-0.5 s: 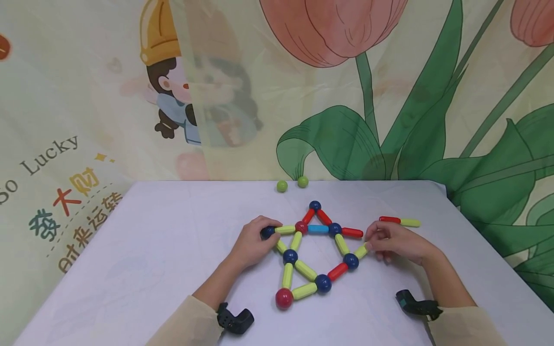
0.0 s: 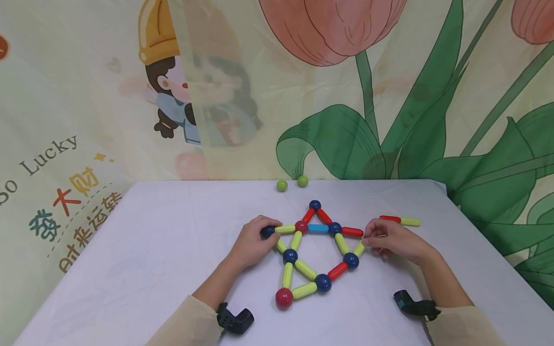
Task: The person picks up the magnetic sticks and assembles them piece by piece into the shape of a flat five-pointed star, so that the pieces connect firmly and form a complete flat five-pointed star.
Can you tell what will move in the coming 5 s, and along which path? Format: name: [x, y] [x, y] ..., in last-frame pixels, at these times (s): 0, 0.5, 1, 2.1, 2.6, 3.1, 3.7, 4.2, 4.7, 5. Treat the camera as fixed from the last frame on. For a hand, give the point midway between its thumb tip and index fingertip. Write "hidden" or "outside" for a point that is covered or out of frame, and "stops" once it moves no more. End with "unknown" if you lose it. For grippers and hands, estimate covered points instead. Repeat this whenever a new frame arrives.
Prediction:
right hand: [362, 241] [363, 234] [353, 204] [310, 183] [303, 181] [302, 184] [303, 186] [303, 182] [308, 174] [312, 179]

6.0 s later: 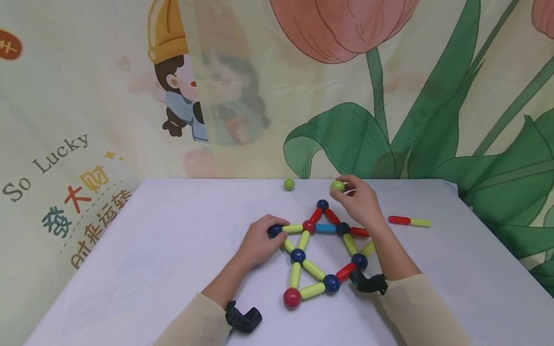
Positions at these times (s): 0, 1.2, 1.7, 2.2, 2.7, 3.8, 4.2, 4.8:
green magnetic ball: [338, 186] [377, 219] [382, 228] [380, 233] [378, 234] [377, 235] [363, 220] [355, 211]
yellow-green magnetic stick: [368, 249] [368, 249] [368, 249] [368, 249] [368, 249] [369, 247] [360, 231] [355, 224]
right hand: [334, 187] [372, 218] [377, 228] [375, 234] [374, 235] [373, 234] [364, 226] [358, 232]

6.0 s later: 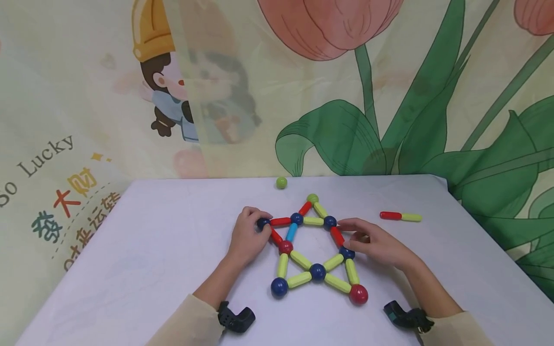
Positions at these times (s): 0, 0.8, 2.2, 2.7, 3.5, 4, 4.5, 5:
red magnetic stick: [390, 215] [390, 216] [371, 214] [357, 220] [348, 225] stops
right hand: [340, 235] [391, 217] [371, 219] [357, 224] [347, 228] [345, 229] [347, 228] [351, 224]

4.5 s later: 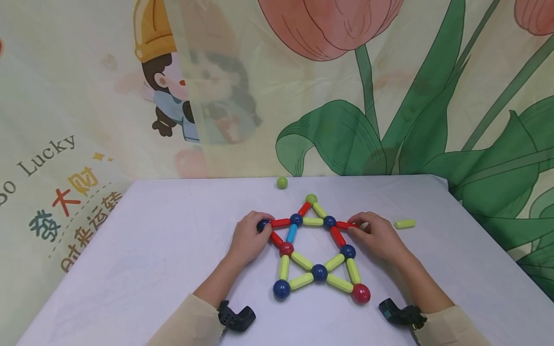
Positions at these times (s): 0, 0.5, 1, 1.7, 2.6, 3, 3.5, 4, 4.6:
yellow-green magnetic stick: [405, 224] [405, 224] [403, 224] [401, 224] [401, 223] [401, 219] [400, 215] [392, 218] [372, 224]
right hand: [348, 228] [351, 224] [376, 213] [400, 214] [406, 227] [405, 223] [402, 217] [391, 218] [371, 227]

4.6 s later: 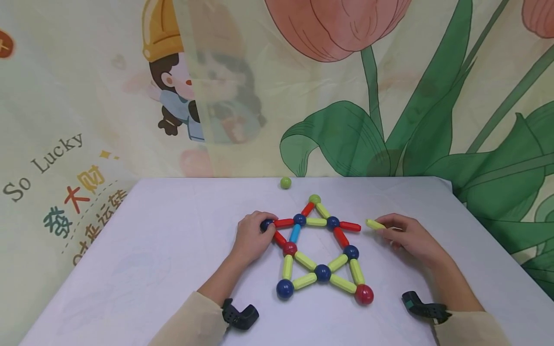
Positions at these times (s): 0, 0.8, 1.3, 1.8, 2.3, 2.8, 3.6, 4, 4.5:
yellow-green magnetic stick: [376, 225] [366, 243] [362, 242] [360, 242] stops
right hand: [375, 228] [365, 242] [365, 239] [365, 237] [355, 209] [331, 192] [304, 176] [293, 181] [285, 183]

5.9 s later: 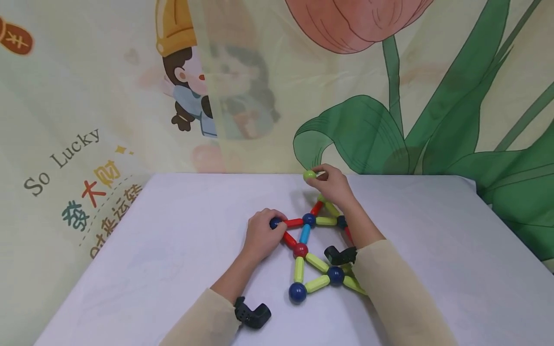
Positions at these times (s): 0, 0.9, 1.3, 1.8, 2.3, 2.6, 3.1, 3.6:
green magnetic ball: [309, 176] [348, 185] [367, 199] [382, 215] [383, 227] stops
right hand: [308, 175] [347, 184] [365, 198] [379, 215] [381, 227] stops

